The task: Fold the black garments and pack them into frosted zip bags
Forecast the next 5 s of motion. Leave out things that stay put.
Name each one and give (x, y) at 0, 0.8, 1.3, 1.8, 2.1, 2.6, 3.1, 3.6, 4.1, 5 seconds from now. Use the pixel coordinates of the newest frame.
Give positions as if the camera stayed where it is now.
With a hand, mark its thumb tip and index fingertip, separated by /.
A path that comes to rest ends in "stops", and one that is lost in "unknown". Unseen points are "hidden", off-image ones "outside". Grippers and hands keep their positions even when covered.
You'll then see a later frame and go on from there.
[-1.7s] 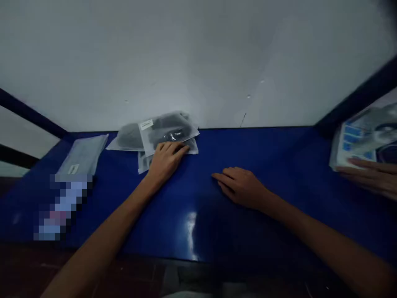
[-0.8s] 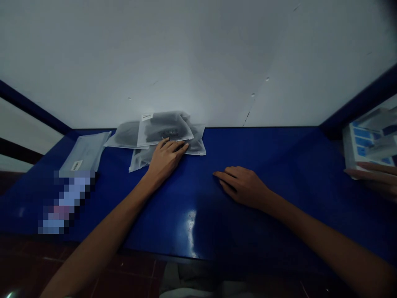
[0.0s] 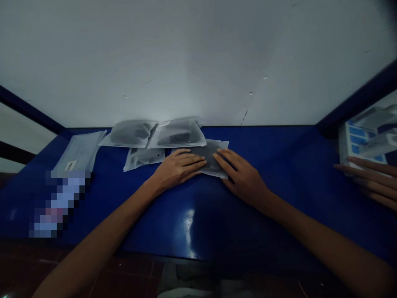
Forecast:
frosted zip bag with printed text: (203, 156) (206, 155) (205, 156) (206, 158) (205, 157) (202, 155) (208, 155) (209, 154) (212, 152) (221, 149)
black garment: (206, 154) (209, 154) (208, 156) (209, 157) (208, 156) (205, 154) (211, 154) (211, 154) (213, 152) (222, 158)
left hand: (201, 171)/(209, 163) (202, 170)/(214, 166) (203, 172)/(215, 167) (207, 174)/(218, 170) (209, 172)/(217, 169) (221, 177)/(223, 175) (203, 169)/(203, 167) (192, 170)/(190, 170) (184, 168)/(182, 169) (206, 167)/(208, 166)
right hand: (224, 173)/(213, 156) (236, 170)/(233, 169) (234, 174)/(233, 174) (228, 177)/(229, 179) (230, 176)/(227, 177) (230, 176)/(226, 178) (241, 168)/(238, 172) (244, 168)/(239, 172) (248, 164)/(242, 168) (222, 179)/(222, 167)

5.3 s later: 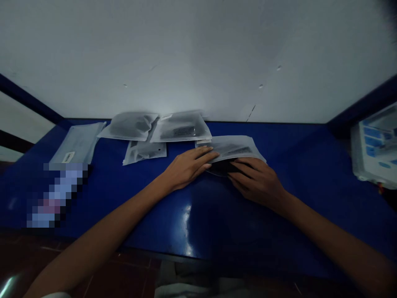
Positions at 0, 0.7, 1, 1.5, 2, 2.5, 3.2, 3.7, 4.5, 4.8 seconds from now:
frosted zip bag with printed text: (230, 149) (229, 145) (223, 141) stops
black garment: (226, 163) (222, 182) (215, 191) (215, 192) (218, 195) (216, 197) (236, 198) (221, 184) (225, 182) (221, 178)
left hand: (210, 166)/(217, 154) (205, 158)/(210, 146) (201, 153)/(202, 150) (204, 159)/(208, 144) (205, 162)/(213, 160) (214, 180)/(225, 169) (218, 195)/(225, 180) (184, 175)/(183, 169) (175, 182)/(198, 172) (172, 180)/(192, 170)
right hand: (231, 177)/(226, 174) (234, 206)/(222, 203) (232, 205)/(221, 204) (232, 232)/(219, 205) (231, 185)/(225, 163) (239, 198)/(235, 207) (254, 187)/(251, 199) (266, 164)/(264, 178) (266, 171)/(269, 158) (267, 160)/(267, 164)

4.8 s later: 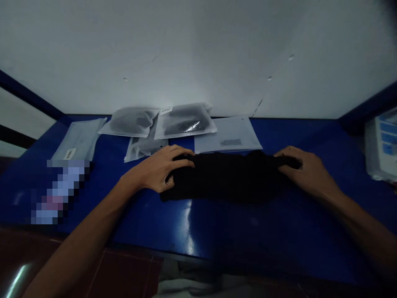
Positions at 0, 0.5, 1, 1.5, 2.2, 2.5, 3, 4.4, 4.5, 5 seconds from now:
black garment: (226, 176) (222, 177) (218, 183) (232, 182) (233, 193) (229, 188) (228, 185) (226, 184) (226, 185) (226, 181)
left hand: (174, 178)/(195, 168) (187, 160)/(185, 156) (190, 156)/(193, 156) (192, 169)/(197, 169) (189, 150)/(193, 141) (180, 144)/(184, 129) (208, 191)/(218, 161) (213, 213)/(225, 168) unknown
right hand: (276, 158)/(275, 162) (255, 172)/(248, 159) (252, 184)/(241, 182) (268, 160)/(268, 159) (263, 166)/(260, 150) (272, 159)/(265, 161) (266, 162)/(273, 162) (247, 185)/(241, 160) (241, 197)/(231, 169) (245, 187)/(240, 160)

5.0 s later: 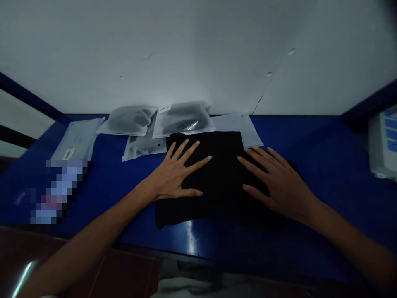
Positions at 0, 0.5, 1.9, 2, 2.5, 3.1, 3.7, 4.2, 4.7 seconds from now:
black garment: (223, 180) (223, 179) (223, 183) (226, 183) (235, 167) (234, 168) (231, 168) (232, 168) (235, 169)
right hand: (243, 186)/(238, 159) (243, 192)/(236, 161) (274, 199)/(271, 198) (279, 193)/(276, 199) (284, 151)/(282, 135) (273, 158)/(276, 141) (259, 190)/(247, 163) (270, 160)/(269, 148) (268, 163)/(283, 167)

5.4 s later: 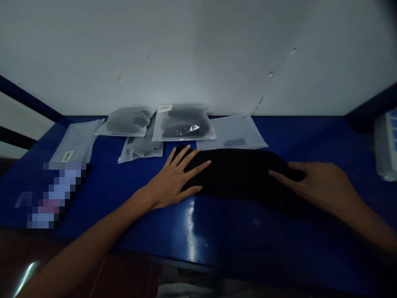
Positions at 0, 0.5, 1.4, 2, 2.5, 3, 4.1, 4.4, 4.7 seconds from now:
black garment: (237, 175) (243, 172) (219, 176) (219, 179) (220, 183) (222, 184) (235, 178) (237, 176) (233, 179)
right hand: (270, 171)/(279, 175) (292, 166)/(284, 165) (195, 162)/(194, 146) (229, 197)/(217, 180) (234, 203)/(223, 189) (232, 200)/(225, 188) (252, 167)/(266, 137) (264, 165)/(275, 136) (253, 171)/(242, 161)

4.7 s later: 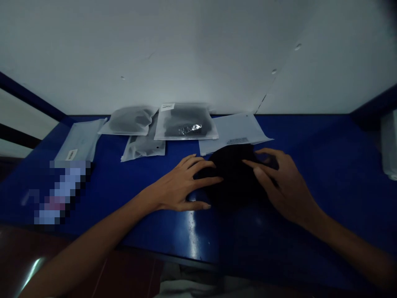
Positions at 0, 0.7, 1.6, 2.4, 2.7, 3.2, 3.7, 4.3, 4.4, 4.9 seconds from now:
frosted zip bag with printed text: (234, 132) (234, 132) (234, 132) (236, 133) (232, 141) (234, 148) (235, 149) (230, 151) stops
black garment: (236, 177) (238, 176) (230, 189) (233, 180) (230, 191) (231, 199) (236, 192) (242, 185) (243, 186) (239, 185)
left hand: (211, 210)/(223, 181) (212, 204)/(222, 183) (211, 192)/(217, 188) (210, 159)/(216, 147) (208, 158)/(210, 154) (207, 166)/(213, 162) (214, 180)/(223, 171) (216, 181)/(238, 168) (218, 184)/(240, 170) (217, 185)/(240, 168)
right hand: (256, 170)/(245, 159) (257, 170)/(257, 158) (236, 221)/(230, 206) (252, 182)/(235, 171) (249, 189)/(231, 184) (245, 202)/(235, 200) (253, 184)/(239, 175) (261, 173)/(244, 161) (261, 172)/(244, 159) (254, 173)/(238, 166)

